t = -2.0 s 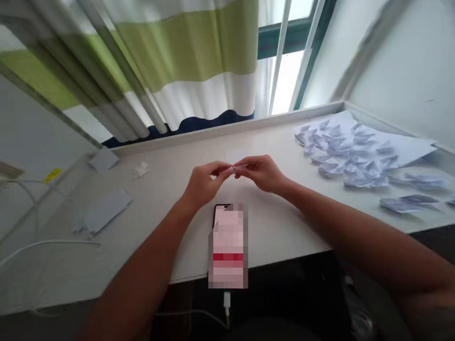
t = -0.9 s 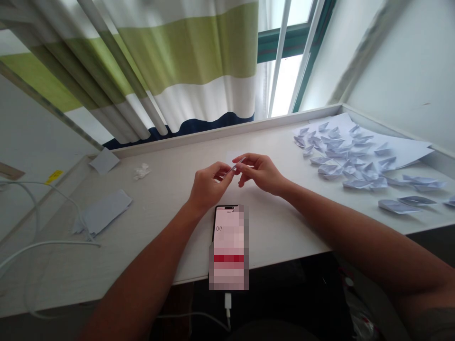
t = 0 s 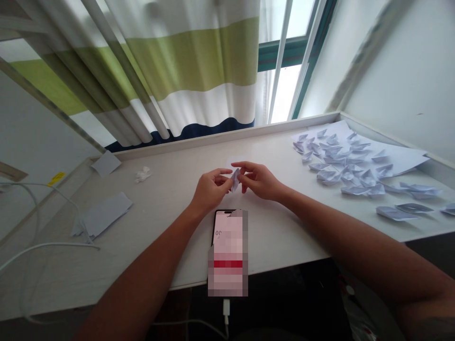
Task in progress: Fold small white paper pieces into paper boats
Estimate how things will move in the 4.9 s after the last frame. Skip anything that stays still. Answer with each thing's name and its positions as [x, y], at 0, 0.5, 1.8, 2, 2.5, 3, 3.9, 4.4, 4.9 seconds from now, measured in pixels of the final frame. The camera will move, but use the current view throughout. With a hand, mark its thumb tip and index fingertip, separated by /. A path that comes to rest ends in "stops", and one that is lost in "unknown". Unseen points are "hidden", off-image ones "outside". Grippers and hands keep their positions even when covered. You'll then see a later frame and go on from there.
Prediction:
small folded white paper boat: [235, 179] [234, 179] [122, 217] [124, 225] [298, 173] [377, 203] [406, 214] stops
small white folding paper: [235, 160] [235, 160] [235, 160] [235, 160] [235, 160] [235, 160] [222, 171] [225, 157] [227, 176]
left hand: [236, 180]/[235, 174] [234, 180]/[233, 181] [128, 222]/[126, 224] [128, 226]/[129, 227] [292, 175]/[289, 180] [372, 199]/[363, 203] [219, 177]/[219, 166] [221, 168]/[216, 170] [216, 173]/[217, 169]
right hand: [234, 177]/[229, 167] [233, 182]/[231, 172] [133, 207]/[135, 213] [137, 214]/[137, 218] [302, 168]/[300, 176] [378, 196]/[383, 206] [230, 174]/[228, 176] [232, 157]/[231, 158] [231, 167]/[230, 170]

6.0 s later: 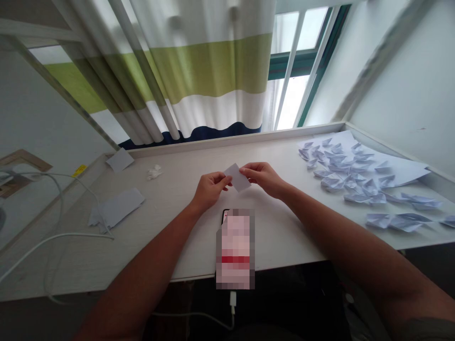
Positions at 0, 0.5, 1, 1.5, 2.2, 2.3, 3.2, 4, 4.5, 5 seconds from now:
small white folding paper: [237, 177] [236, 179] [235, 177] [231, 173] [236, 180] [237, 182] [231, 177] [237, 181] [230, 175] [228, 169]
right hand: [237, 171]/[238, 176] [235, 172]/[237, 180] [239, 166]/[239, 179] [232, 175]/[241, 190] [239, 175]/[237, 176] [238, 173]/[239, 177] [231, 179]/[236, 185] [233, 171]/[240, 182] [232, 174]/[243, 190] [231, 181]/[225, 176]

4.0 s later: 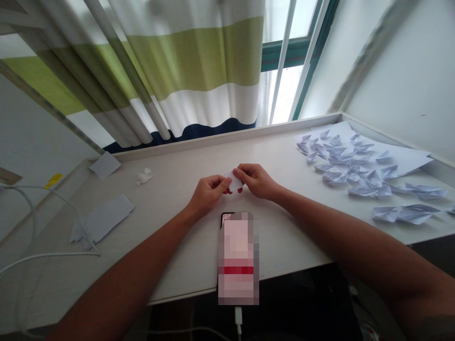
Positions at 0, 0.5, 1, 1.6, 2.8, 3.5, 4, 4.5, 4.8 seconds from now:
small white folding paper: [234, 182] [226, 175] [223, 169] [228, 178] [230, 179] [232, 181] [235, 184] [232, 177] [232, 175]
left hand: [234, 180]/[231, 191] [230, 176]/[230, 187] [227, 172]/[228, 177] [231, 181]/[229, 182] [232, 179]/[228, 175] [233, 180]/[229, 177] [237, 184]/[230, 179] [231, 177]/[226, 177] [230, 176]/[226, 176]
right hand: [229, 171]/[238, 183] [228, 175]/[241, 191] [228, 183]/[221, 178] [229, 175]/[232, 177] [230, 178]/[235, 172] [230, 177]/[230, 180] [230, 178]/[233, 181] [228, 180]/[231, 181] [228, 177]/[228, 182]

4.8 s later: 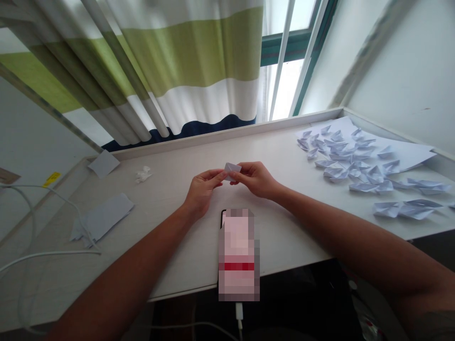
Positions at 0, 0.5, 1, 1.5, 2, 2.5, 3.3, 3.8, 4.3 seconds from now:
left hand: [230, 172]/[226, 172] [228, 171]/[230, 169] [231, 177]/[226, 174] [237, 181]/[234, 176] [235, 178]/[230, 178] [235, 176]/[230, 178] [232, 172]/[229, 169] [225, 171]/[219, 166] [227, 172]/[222, 171]
right hand: [228, 173]/[228, 178] [230, 171]/[226, 172] [231, 183]/[225, 180] [229, 174]/[234, 176] [229, 174]/[230, 167] [226, 171]/[235, 180] [229, 171]/[233, 173] [231, 167]/[230, 164] [231, 168]/[232, 170]

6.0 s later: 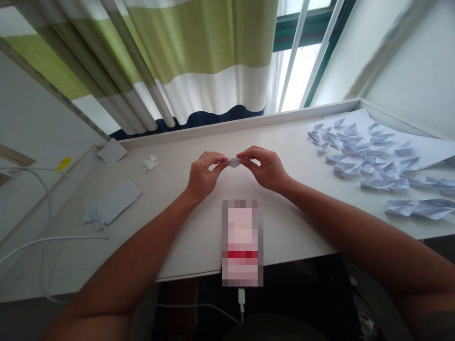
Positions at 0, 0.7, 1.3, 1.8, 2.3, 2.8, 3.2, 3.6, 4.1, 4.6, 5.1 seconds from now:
left hand: [230, 163]/[229, 161] [234, 161]/[231, 161] [240, 167]/[236, 166] [235, 159]/[226, 163] [239, 166]/[230, 166] [242, 171]/[234, 167] [240, 166]/[233, 166] [239, 165]/[233, 166] [237, 162]/[231, 164] [235, 158]/[232, 166] [234, 159]/[232, 165]
right hand: [237, 159]/[235, 160] [238, 159]/[239, 158] [235, 166]/[240, 160] [235, 165]/[237, 163] [234, 173]/[237, 174] [233, 170]/[239, 170] [236, 166]/[240, 161] [234, 164]/[239, 160] [236, 164]/[237, 166] [235, 165]/[233, 167] [233, 162]/[234, 161]

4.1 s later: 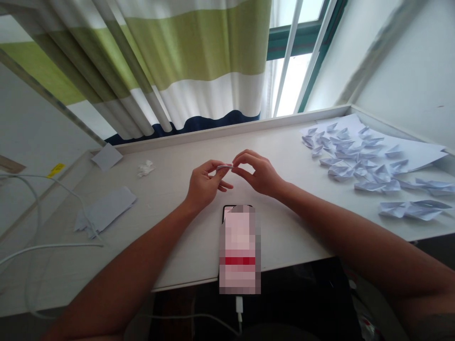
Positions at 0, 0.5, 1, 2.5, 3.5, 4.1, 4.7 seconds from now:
left hand: [234, 166]/[227, 168] [231, 163]/[228, 170] [231, 164]/[228, 169] [229, 171]/[229, 170] [232, 169]/[227, 166] [232, 169]/[223, 159] [232, 169]/[226, 167]
right hand: [232, 168]/[233, 170] [231, 169]/[230, 171] [229, 167]/[231, 165] [235, 165]/[239, 162] [229, 169]/[233, 170] [236, 159]/[235, 171] [230, 169]/[232, 167]

